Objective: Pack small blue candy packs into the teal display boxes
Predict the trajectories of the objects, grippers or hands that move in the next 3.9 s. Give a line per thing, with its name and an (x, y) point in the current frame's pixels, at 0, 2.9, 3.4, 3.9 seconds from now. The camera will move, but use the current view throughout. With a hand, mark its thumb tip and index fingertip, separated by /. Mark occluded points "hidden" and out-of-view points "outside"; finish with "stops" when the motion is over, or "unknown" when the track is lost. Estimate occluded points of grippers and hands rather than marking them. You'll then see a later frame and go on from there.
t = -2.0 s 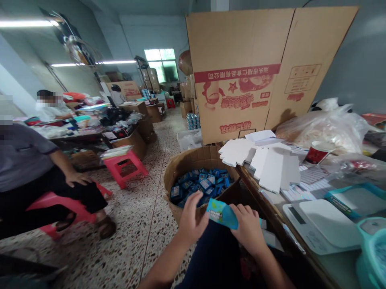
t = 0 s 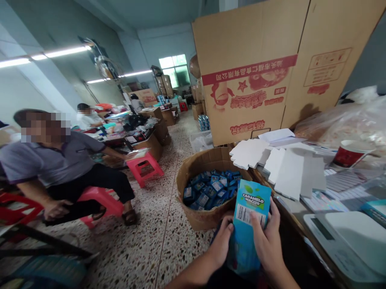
teal candy display box: (250, 225) (237, 231) (236, 223) (252, 199)
left hand: (230, 224)/(236, 219) (223, 238)/(221, 221) (226, 229)/(233, 223) (245, 230)/(250, 232)
right hand: (251, 213)/(265, 199) (232, 248)/(233, 252) (221, 251)/(218, 238) (245, 233)/(244, 232)

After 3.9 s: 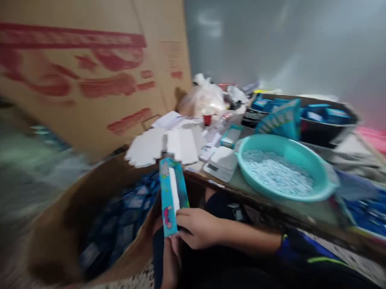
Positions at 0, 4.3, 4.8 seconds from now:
left hand: (182, 226)/(188, 222) (136, 243)/(128, 245) (135, 241)/(129, 249)

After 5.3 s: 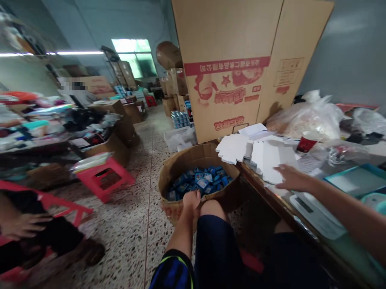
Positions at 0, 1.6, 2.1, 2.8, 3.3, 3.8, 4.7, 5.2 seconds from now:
teal display box blank with white inside: (277, 161) hidden (204, 203) (258, 207) (247, 213) (248, 219) (234, 213) (212, 223)

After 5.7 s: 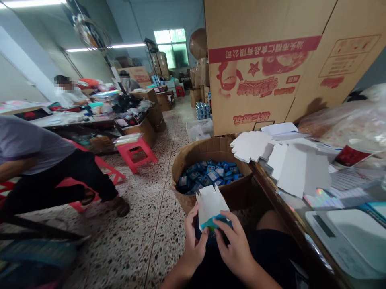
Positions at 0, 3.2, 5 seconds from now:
teal display box blank with white inside: (212, 210) (210, 205) (211, 220)
left hand: (206, 228)/(197, 211) (199, 212)/(209, 214) (220, 243)/(212, 227)
right hand: (220, 230)/(213, 221) (211, 243)/(201, 245) unknown

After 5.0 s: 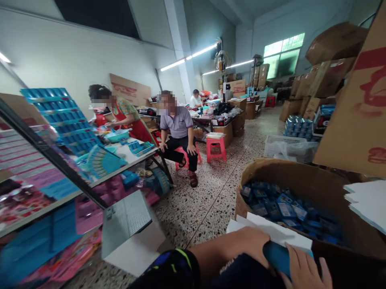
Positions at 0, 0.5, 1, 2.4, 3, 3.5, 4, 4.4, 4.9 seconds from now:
teal display box blank with white inside: (271, 243) (277, 239) (284, 245) (279, 237) (280, 238) (277, 236) (287, 231) (299, 225) (283, 255)
left hand: (275, 276)/(269, 251) (278, 266)/(283, 249) (281, 271)/(283, 256) (268, 254)/(260, 239) (256, 239)/(253, 228) (253, 239)/(252, 233) unknown

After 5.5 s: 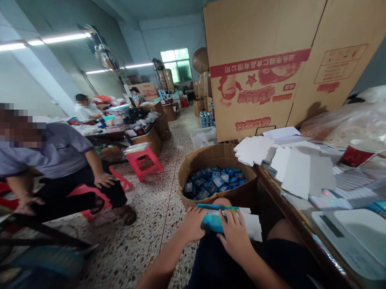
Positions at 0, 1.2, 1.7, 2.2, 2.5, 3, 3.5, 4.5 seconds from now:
teal display box blank with white inside: (228, 222) (229, 223) (230, 222) (216, 190) (246, 222) (243, 235) (243, 234) (247, 245)
left hand: (206, 233)/(208, 218) (214, 236)/(212, 227) (211, 235)/(210, 228) (208, 205)/(205, 207) (241, 237)/(237, 214) (239, 212)/(236, 206) (233, 209)/(236, 209) (235, 212)/(235, 213)
right hand: (218, 233)/(219, 212) (218, 228)/(223, 227) (216, 228)/(221, 230) (250, 209)/(257, 195) (245, 217)/(249, 198) (249, 224)/(248, 208) (247, 224)/(241, 215) (247, 218)/(242, 223)

